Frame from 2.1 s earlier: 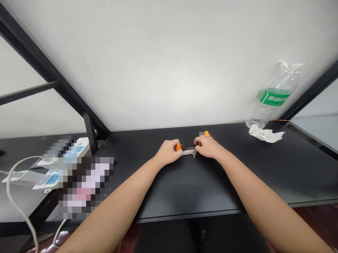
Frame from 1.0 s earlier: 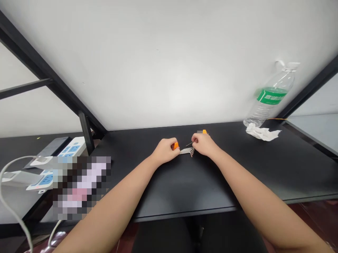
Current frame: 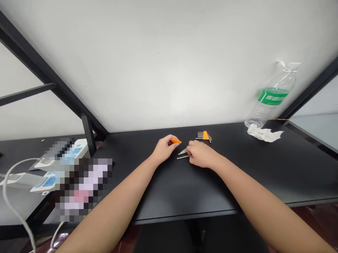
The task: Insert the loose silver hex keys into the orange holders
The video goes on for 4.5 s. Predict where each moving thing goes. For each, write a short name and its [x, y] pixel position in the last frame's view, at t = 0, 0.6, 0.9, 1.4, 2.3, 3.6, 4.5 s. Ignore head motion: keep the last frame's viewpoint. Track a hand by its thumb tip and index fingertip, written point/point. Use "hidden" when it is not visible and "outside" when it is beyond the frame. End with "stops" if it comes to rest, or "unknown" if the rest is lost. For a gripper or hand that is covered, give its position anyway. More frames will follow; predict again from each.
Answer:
large silver hex key: [184, 157] [187, 141] [187, 142] [186, 143] [186, 143] hidden hidden
right hand: [193, 156]/[192, 158] [195, 141]/[194, 143] [196, 142]/[193, 145] [195, 141]/[193, 145] [191, 148]/[189, 149] [193, 142]/[191, 146] [192, 152]/[191, 154]

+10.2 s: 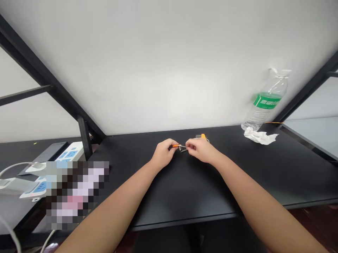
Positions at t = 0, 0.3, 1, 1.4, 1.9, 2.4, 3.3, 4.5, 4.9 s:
orange hex key holder: [175, 146] [178, 147] [173, 145] [174, 145] [174, 146] [176, 146] [178, 148] [180, 151] [177, 146]
silver hex key: hidden hidden [184, 153] [184, 153] [182, 148] [182, 147] [183, 148] [184, 149] [181, 146]
left hand: [176, 147]/[178, 147] [179, 148]/[180, 150] [175, 145]/[175, 147] [175, 146]/[175, 147] [175, 146]/[175, 147] [177, 147]/[179, 148] [178, 149]/[180, 150] [182, 153]/[183, 154] [178, 148]/[178, 149]
right hand: [190, 148]/[188, 151] [185, 145]/[182, 148] [191, 151]/[186, 153] [192, 152]/[190, 156] [191, 151]/[187, 152] [189, 150]/[182, 150] [189, 146]/[184, 149] [183, 148]/[184, 148] [181, 148]/[180, 147]

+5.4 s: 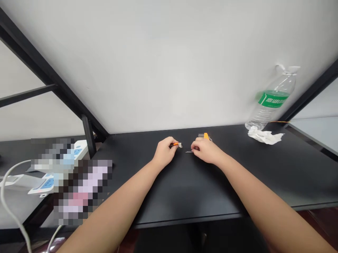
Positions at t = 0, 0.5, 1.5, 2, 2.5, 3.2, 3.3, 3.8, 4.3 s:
thin silver hex key: [189, 152] [190, 151] [186, 147] [185, 147] [184, 144] hidden hidden hidden hidden
thin silver hex key: hidden hidden hidden hidden hidden [190, 151] [190, 152] [185, 146] [185, 147]
right hand: [194, 150]/[192, 152] [196, 152]/[195, 155] [192, 151]/[189, 153] [188, 146]/[190, 148] [183, 140]/[189, 143] [197, 150]/[195, 151] [198, 153]/[197, 155] [191, 153]/[189, 155] [191, 151]/[189, 156]

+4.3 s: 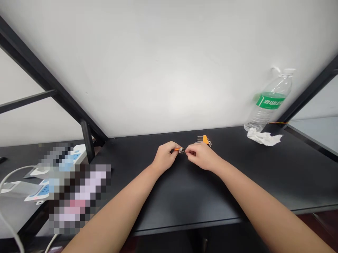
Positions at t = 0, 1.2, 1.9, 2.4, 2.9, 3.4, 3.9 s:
orange hex key holder: [205, 140] [206, 140] [189, 147] [186, 151] stops
left hand: [177, 150]/[181, 150] [173, 151]/[179, 152] [172, 153]/[180, 142] [183, 155]/[186, 153] [184, 155]/[186, 155] [185, 155]/[187, 152] [185, 156]/[186, 155]
right hand: [190, 154]/[189, 159] [209, 139]/[208, 139] [194, 153]/[193, 149] [189, 155]/[189, 152] [193, 153]/[194, 153] [189, 155]/[189, 154] [200, 151]/[197, 149]

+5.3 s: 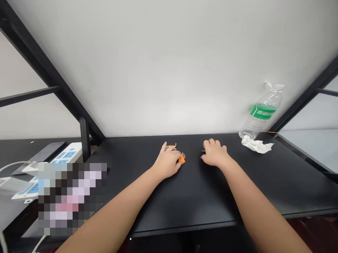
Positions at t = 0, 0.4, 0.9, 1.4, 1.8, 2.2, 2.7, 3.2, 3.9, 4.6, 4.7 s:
silver hex key: hidden [207, 155] [203, 152] [202, 152] [199, 152] stops
silver hex key: hidden hidden hidden [188, 158] [187, 156] [197, 154] [197, 153] hidden hidden [196, 154] [196, 154]
silver hex key: hidden hidden hidden hidden hidden hidden hidden [186, 155] [187, 159] [197, 155] [197, 155]
left hand: [182, 162]/[182, 163] [183, 166]/[184, 161] [183, 168]/[183, 161] [183, 164]/[182, 154] [182, 162]/[184, 153] [180, 163]/[182, 155] [181, 163]/[183, 154] stops
right hand: [204, 156]/[204, 149] [213, 156]/[208, 153] [213, 155]/[207, 153] [193, 157]/[188, 156] [193, 158]/[193, 160] [205, 155]/[210, 155] [204, 155]/[200, 152] [187, 155]/[187, 157] [193, 161]/[193, 162] [204, 155]/[198, 153] [204, 155]/[197, 152]

